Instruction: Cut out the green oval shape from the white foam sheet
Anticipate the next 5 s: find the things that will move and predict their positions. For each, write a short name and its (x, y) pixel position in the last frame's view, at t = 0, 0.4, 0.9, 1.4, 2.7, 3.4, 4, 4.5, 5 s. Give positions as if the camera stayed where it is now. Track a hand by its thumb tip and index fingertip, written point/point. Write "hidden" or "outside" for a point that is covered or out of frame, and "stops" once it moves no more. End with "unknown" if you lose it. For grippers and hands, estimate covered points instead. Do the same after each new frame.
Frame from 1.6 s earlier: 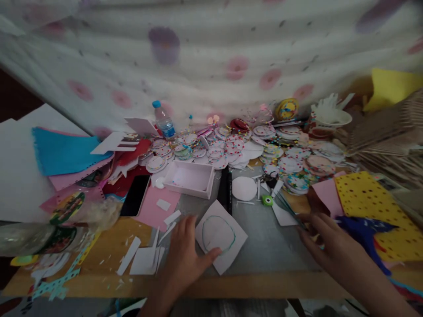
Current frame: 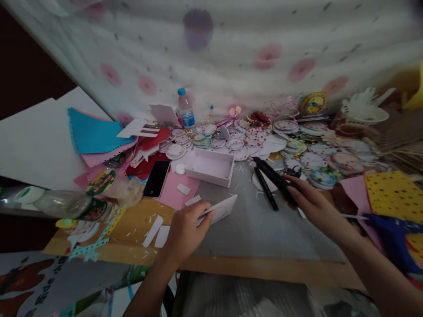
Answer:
white foam sheet with green oval: (217, 211) (228, 204) (228, 204) (233, 203) (232, 207) (222, 208) (222, 211) (238, 212) (237, 211)
black utility knife: (278, 181) (281, 215) (287, 223) (269, 218) (258, 220) (262, 212) (293, 234) (273, 236) (267, 234)
left hand: (210, 212)/(212, 211) (225, 207)/(218, 213) (223, 207)/(218, 212) (223, 209)/(222, 215) (223, 211)/(223, 217) (214, 213)/(214, 211) (226, 203)/(213, 208) (236, 213)/(228, 220) (233, 214)/(226, 219)
right hand: (286, 188)/(280, 178) (288, 231)/(280, 220) (295, 231)/(283, 224) (269, 229)/(266, 220) (271, 239)/(263, 236) (263, 225)/(264, 227) (286, 229)/(280, 225) (273, 246)/(266, 234) (271, 247)/(263, 239)

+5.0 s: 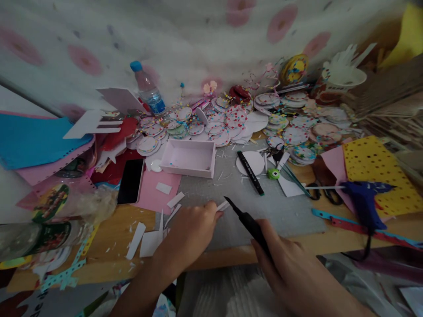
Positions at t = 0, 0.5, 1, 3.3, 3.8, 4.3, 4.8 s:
white foam sheet with green oval: (222, 207) (222, 207) (222, 207) (204, 226) (201, 222) (204, 230) (166, 234)
black utility knife: (254, 230) (248, 226) (246, 223) hidden hidden hidden (255, 217)
left hand: (217, 213)/(211, 218) (217, 212)/(212, 219) (218, 212)/(212, 220) (281, 263)/(265, 244) (279, 260)/(263, 243) (288, 270)/(290, 255) (170, 216)/(159, 197)
right hand: (258, 243)/(250, 234) (262, 245)/(252, 235) (268, 248)/(251, 234) unknown

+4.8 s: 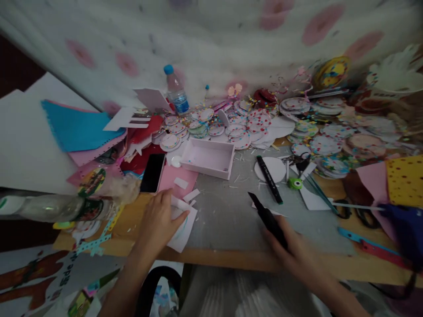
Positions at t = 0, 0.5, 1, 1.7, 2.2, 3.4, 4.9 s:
white foam sheet with green oval: (181, 224) (176, 228) (230, 233) (236, 223) (225, 211) (222, 213) (222, 213)
black utility knife: (270, 223) (274, 212) (279, 228) (276, 219) (276, 239) (249, 234) (255, 243)
left hand: (185, 208)/(177, 189) (182, 240)/(163, 212) (223, 258)/(224, 207) (230, 219)/(229, 218) (224, 219)/(224, 209) (217, 216)/(213, 224) (217, 216)/(215, 224)
right hand: (267, 231)/(265, 225) (268, 220)/(266, 211) (269, 227)/(265, 216) (263, 215)/(265, 210) (264, 240)/(262, 234) (246, 240)/(243, 238) (241, 236)/(240, 237)

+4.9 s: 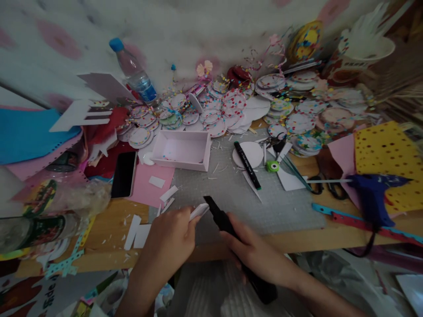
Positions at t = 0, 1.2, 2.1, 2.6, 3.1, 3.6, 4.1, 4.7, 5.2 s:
white foam sheet with green oval: (199, 211) (200, 200) (201, 202) (200, 200) (200, 201) (199, 200) (198, 199) (197, 202) (177, 225)
black utility knife: (233, 238) (236, 221) (224, 213) (221, 210) (221, 209) (220, 208) (219, 207) (219, 209) (223, 217)
left hand: (193, 216)/(192, 224) (200, 205)/(192, 212) (199, 208)/(194, 214) (199, 207)/(192, 214) (199, 207)/(192, 214) (199, 206)/(191, 214) (198, 206)/(191, 213) (198, 205)/(190, 212) (181, 209)/(177, 222)
right hand: (218, 233)/(218, 233) (231, 230)/(234, 226) (240, 232)/(231, 229) (235, 226)/(231, 226) (239, 225)/(232, 223) (238, 220)/(230, 219) (237, 220)/(228, 216) (235, 221)/(226, 215) (235, 226)/(229, 225)

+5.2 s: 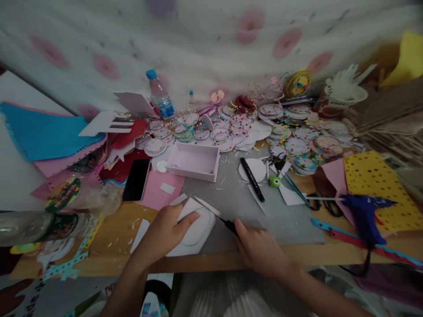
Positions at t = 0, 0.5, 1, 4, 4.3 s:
white foam sheet with green oval: (192, 226) (170, 237) (198, 245) (206, 216) (206, 221)
black utility knife: (230, 226) (248, 227) (241, 229) (254, 226) (245, 241)
long narrow white foam strip: (207, 206) (209, 206) (211, 207) (236, 210) (236, 210)
left hand: (196, 211)/(192, 223) (168, 216)/(169, 221) (193, 226)/(193, 228) (208, 227)/(208, 250) (204, 231)/(207, 263)
right hand: (242, 236)/(236, 235) (234, 223)/(234, 221) (224, 213)/(227, 211) (253, 225)/(243, 214) (245, 253)/(239, 231)

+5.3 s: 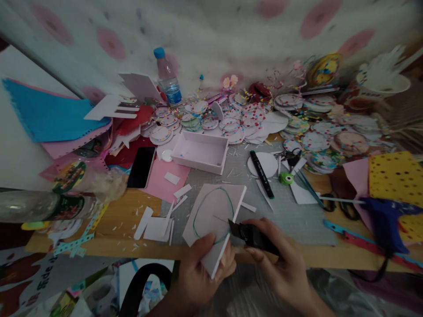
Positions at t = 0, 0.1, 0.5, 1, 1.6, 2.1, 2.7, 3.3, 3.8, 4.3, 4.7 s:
white foam sheet with green oval: (213, 218) (213, 218) (210, 218) (209, 217) (207, 218) (208, 218) (208, 217) (209, 217) (157, 187) (192, 214) (210, 212)
black utility knife: (254, 237) (254, 237) (253, 234) (251, 232) (249, 229) (249, 228) (252, 223) (252, 231) (233, 235) (263, 193) (277, 219)
long narrow white foam strip: (248, 206) (248, 206) (248, 206) (248, 206) (248, 206) (248, 206) (248, 206) (248, 206) (248, 206) (246, 178) (251, 186)
left hand: (215, 232)/(211, 268) (215, 233)/(211, 270) (214, 234)/(216, 267) (216, 232)/(215, 261) (216, 233)/(217, 262) (218, 234)/(215, 261) (218, 230)/(220, 265) (212, 230)/(214, 268) (174, 193)/(180, 210) (202, 223)/(204, 241) (221, 229)/(235, 274)
right hand: (249, 246)/(246, 227) (248, 245)/(246, 225) (245, 242)/(243, 223) (241, 238)/(239, 220) (240, 234)/(238, 219) (239, 231)/(237, 216) (240, 227)/(236, 214) (241, 236)/(237, 220) (231, 237)/(227, 228) (256, 194)/(247, 192) (268, 218)/(264, 200)

